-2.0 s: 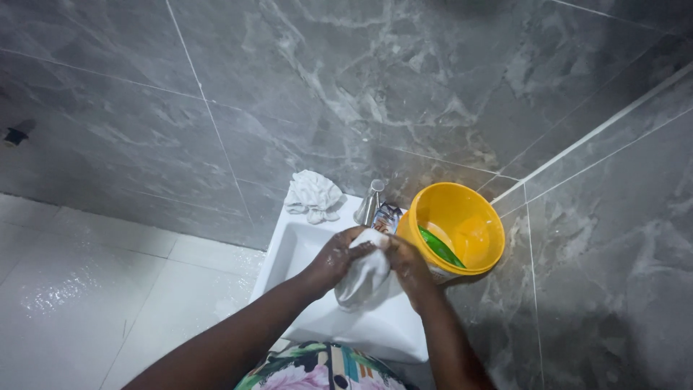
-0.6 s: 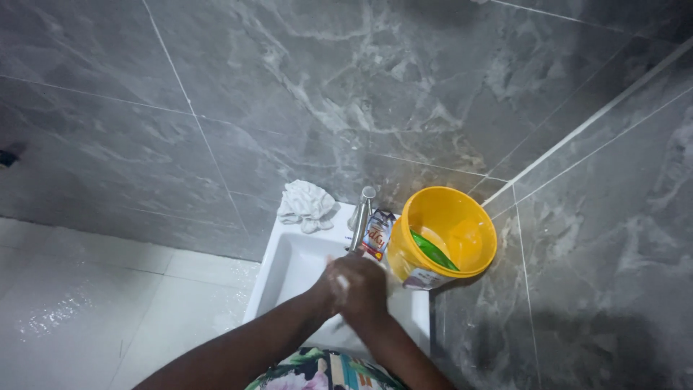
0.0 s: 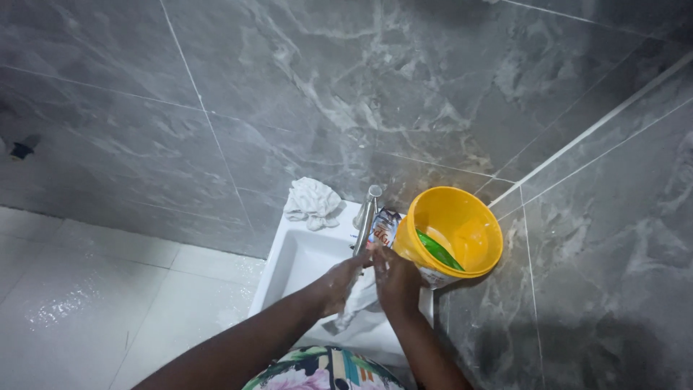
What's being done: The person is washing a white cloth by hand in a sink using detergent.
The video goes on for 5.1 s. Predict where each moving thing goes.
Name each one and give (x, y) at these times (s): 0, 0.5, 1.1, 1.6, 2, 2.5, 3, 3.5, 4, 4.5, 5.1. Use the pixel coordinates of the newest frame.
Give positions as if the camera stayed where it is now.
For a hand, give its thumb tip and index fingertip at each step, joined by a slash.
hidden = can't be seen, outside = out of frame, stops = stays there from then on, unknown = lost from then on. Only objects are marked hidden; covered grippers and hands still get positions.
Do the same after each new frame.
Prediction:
white cloth: (360, 295) (361, 280) (352, 279) (355, 290) (357, 298) (356, 286) (358, 282) (342, 287) (358, 294) (370, 281) (350, 277)
left hand: (367, 246)/(381, 262) (352, 254)/(356, 256) (363, 258)/(372, 259) (363, 266)/(370, 262) (353, 251)/(360, 264) (331, 262)/(321, 267) (309, 254)/(299, 261) (345, 307)/(344, 277) (318, 294)/(327, 273) (320, 269)/(322, 272) (353, 240)/(373, 257)
right hand: (374, 253)/(375, 253) (379, 274)/(381, 280) (344, 260)/(347, 263) (356, 259)/(359, 256) (369, 255)/(374, 257) (382, 295)/(391, 286) (414, 289)/(411, 280) (347, 273)/(347, 267) (403, 295)/(395, 285) (421, 277)/(414, 279) (363, 267)/(352, 265)

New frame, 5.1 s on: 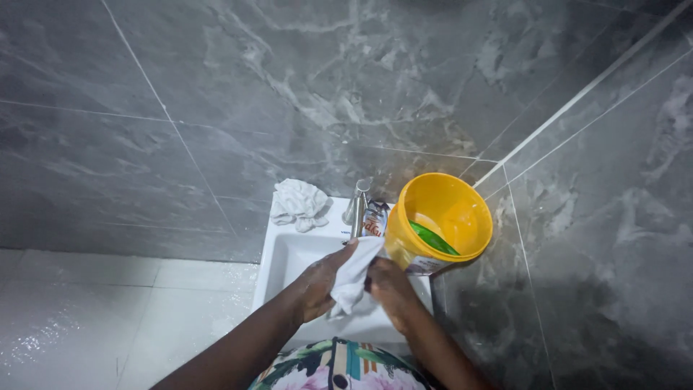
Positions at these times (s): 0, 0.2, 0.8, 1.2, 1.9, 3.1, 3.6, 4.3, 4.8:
white cloth: (353, 277) (362, 280) (341, 280) (374, 280) (352, 279) (343, 268) (320, 290) (347, 292) (340, 284)
left hand: (353, 241)/(375, 255) (363, 243)/(387, 257) (320, 254)/(324, 261) (306, 277)/(306, 285) (341, 256)/(347, 244) (319, 243)/(326, 256) (333, 272)/(343, 272) (343, 266)/(358, 275) (341, 259)/(356, 264)
right hand: (365, 265)/(353, 264) (362, 270)/(352, 265) (380, 280)/(372, 268) (416, 253)/(413, 233) (365, 203)/(374, 197) (353, 266)/(352, 264) (308, 271)/(312, 271) (344, 256)/(348, 262) (344, 250)/(349, 253)

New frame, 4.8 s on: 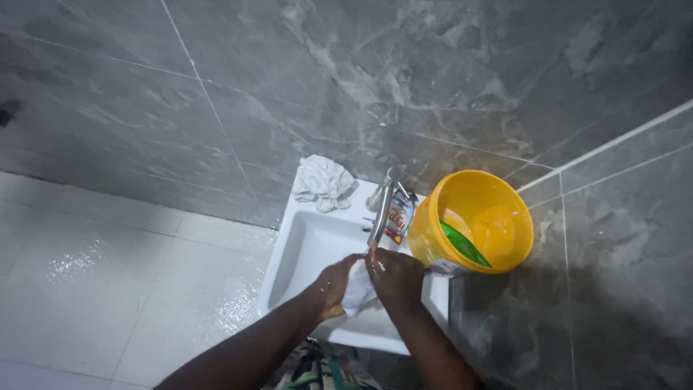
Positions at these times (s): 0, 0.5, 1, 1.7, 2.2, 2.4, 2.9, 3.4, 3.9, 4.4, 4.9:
white cloth: (357, 288) (353, 284) (344, 263) (357, 286) (364, 290) (360, 289) (359, 277) (351, 292) (359, 296) (367, 291) (358, 278)
left hand: (362, 259)/(378, 265) (351, 269)/(342, 266) (336, 249)/(348, 266) (369, 263)/(381, 271) (357, 261)/(377, 272) (353, 280)/(357, 276) (362, 274)/(363, 264) (344, 251)/(356, 264) (373, 285)/(381, 286) (367, 254)/(382, 267) (370, 253)/(368, 251)
right hand: (367, 254)/(372, 257) (376, 305)/(380, 285) (343, 269)/(347, 260) (350, 271)/(352, 278) (371, 256)/(372, 268) (362, 263)/(368, 273) (364, 262)/(360, 266) (328, 281)/(333, 290) (353, 272)/(354, 281) (379, 255)/(382, 266) (382, 273)/(372, 255)

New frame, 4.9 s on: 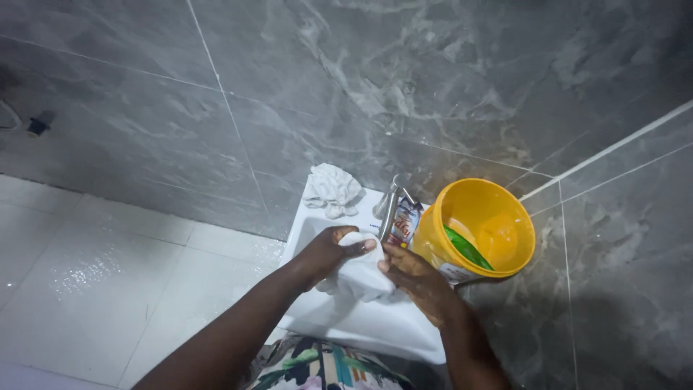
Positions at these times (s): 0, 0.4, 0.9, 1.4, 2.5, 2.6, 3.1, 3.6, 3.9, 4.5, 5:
white cloth: (362, 269) (362, 265) (377, 278) (354, 281) (360, 282) (360, 280) (370, 283) (373, 280) (377, 282) (378, 280) (375, 287)
left hand: (372, 243)/(371, 245) (352, 219)/(352, 223) (350, 246)/(343, 248) (359, 251)/(378, 252) (355, 282)/(359, 272) (358, 276)/(359, 273) (380, 263)/(369, 259) (367, 247)/(369, 257) (373, 257)/(373, 261) (379, 240)/(388, 242) (391, 248)/(394, 266)
right hand: (384, 263)/(374, 250) (399, 294)/(401, 293) (414, 247)/(404, 261) (340, 268)/(346, 276) (355, 276)/(369, 279) (357, 277)/(360, 279) (386, 245)/(394, 234) (402, 221)/(401, 212) (401, 226)/(402, 219) (398, 286)/(391, 274) (362, 269)/(366, 277)

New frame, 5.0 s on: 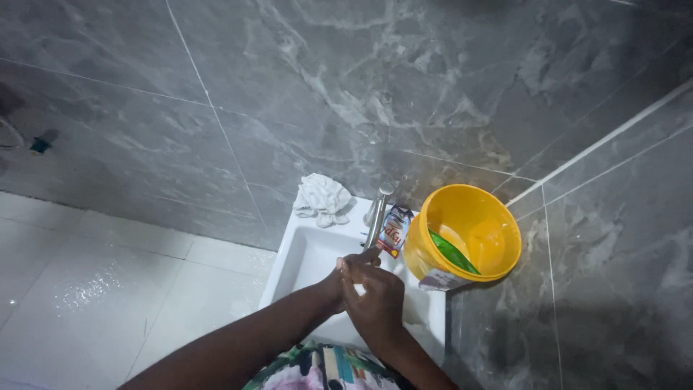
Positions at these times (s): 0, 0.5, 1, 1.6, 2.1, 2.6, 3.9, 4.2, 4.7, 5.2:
white cloth: (358, 289) (361, 286) (380, 292) (365, 281) (374, 277) (374, 298) (358, 282) (341, 281) (356, 303) (349, 285)
left hand: (375, 251)/(380, 269) (372, 269)/(373, 279) (385, 253)/(382, 277) (366, 261)/(369, 256) (369, 253)/(374, 264) (375, 267)/(382, 280) (318, 242)/(325, 248) (345, 258)/(363, 279) (361, 282)/(366, 287) (337, 261)/(355, 283)
right hand: (344, 270)/(348, 278) (355, 263)/(353, 281) (395, 264)/(387, 259) (387, 294)/(394, 296) (388, 252)/(374, 249) (381, 248)/(386, 256) (389, 283)/(390, 278) (326, 291)/(328, 279) (368, 273)/(365, 273) (351, 278)/(356, 270)

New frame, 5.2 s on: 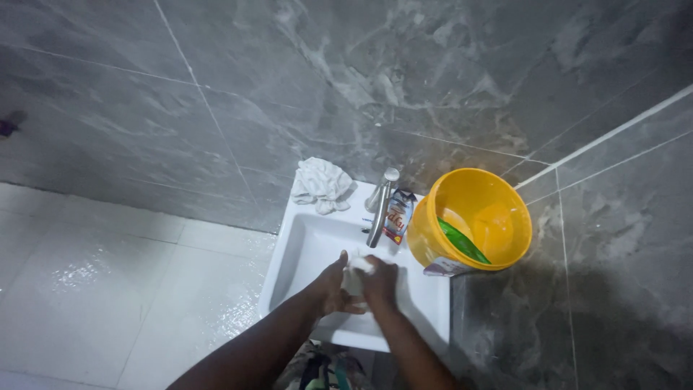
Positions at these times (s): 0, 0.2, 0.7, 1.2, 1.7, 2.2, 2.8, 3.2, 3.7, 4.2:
white cloth: (356, 276) (341, 282) (364, 289) (364, 272) (337, 285) (361, 281) (367, 265) (367, 288) (357, 269) (363, 291)
left hand: (343, 252)/(362, 273) (354, 271)/(359, 251) (365, 264)/(374, 276) (364, 252)/(378, 263) (351, 261)/(360, 255) (344, 252)/(350, 269) (370, 264)/(371, 264) (378, 296)/(382, 285) (346, 255)/(349, 260) (374, 257)/(380, 269)
right hand: (358, 268)/(363, 259) (328, 292)/(329, 276) (370, 258)/(369, 272) (377, 260)/(366, 261) (306, 288)/(314, 287) (376, 252)/(385, 259) (338, 276)/(341, 283) (382, 252)/(365, 259) (355, 266)/(358, 263) (370, 255)/(370, 268)

